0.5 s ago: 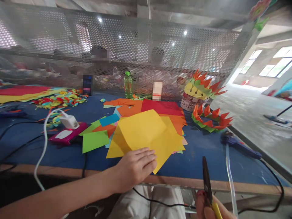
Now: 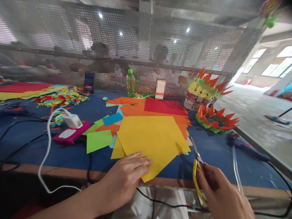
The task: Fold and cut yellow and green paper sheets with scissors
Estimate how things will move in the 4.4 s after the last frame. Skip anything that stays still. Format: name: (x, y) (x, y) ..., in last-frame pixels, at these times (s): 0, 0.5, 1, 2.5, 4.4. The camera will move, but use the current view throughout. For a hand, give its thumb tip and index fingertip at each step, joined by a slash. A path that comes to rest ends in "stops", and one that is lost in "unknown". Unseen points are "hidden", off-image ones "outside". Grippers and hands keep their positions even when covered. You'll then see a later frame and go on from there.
yellow paper sheet: (151, 144) (150, 141) (150, 144) (154, 151) (158, 166)
scissors with red and yellow handles: (202, 167) (201, 157) stops
left hand: (137, 172)/(151, 174) (124, 167)/(142, 168) (121, 170)/(140, 166) (118, 165)/(131, 163) (128, 145)/(135, 140)
right hand: (197, 170)/(201, 169) (201, 158)/(208, 159) (180, 159)/(182, 150) (196, 173)/(181, 164) unknown

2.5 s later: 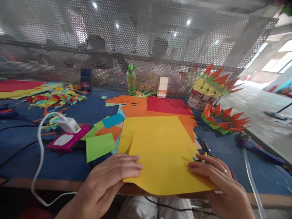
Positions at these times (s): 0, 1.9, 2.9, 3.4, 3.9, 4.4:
yellow paper sheet: (163, 158) (172, 181) (159, 188) (157, 182) stops
left hand: (124, 178)/(139, 175) (136, 155)/(142, 148) (119, 174)/(132, 168) (116, 180)/(131, 173) (115, 178)/(132, 171) (132, 163)/(140, 155)

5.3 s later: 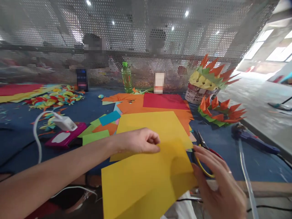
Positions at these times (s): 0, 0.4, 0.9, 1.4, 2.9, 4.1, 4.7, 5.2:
yellow paper sheet: (148, 178) (159, 141) (150, 131) (152, 138) (151, 145) stops
left hand: (160, 153)/(157, 151) (144, 131)/(143, 133) (132, 134)/(132, 130) (128, 146)/(125, 135) (127, 148)/(125, 137) (127, 147)/(129, 136) (132, 170)/(142, 155) (153, 203)/(149, 160)
right hand: (199, 168)/(195, 155) (183, 179)/(190, 153) (168, 166)/(172, 154) (178, 155)/(181, 162) (173, 149)/(177, 155) (174, 155)/(177, 160) stops

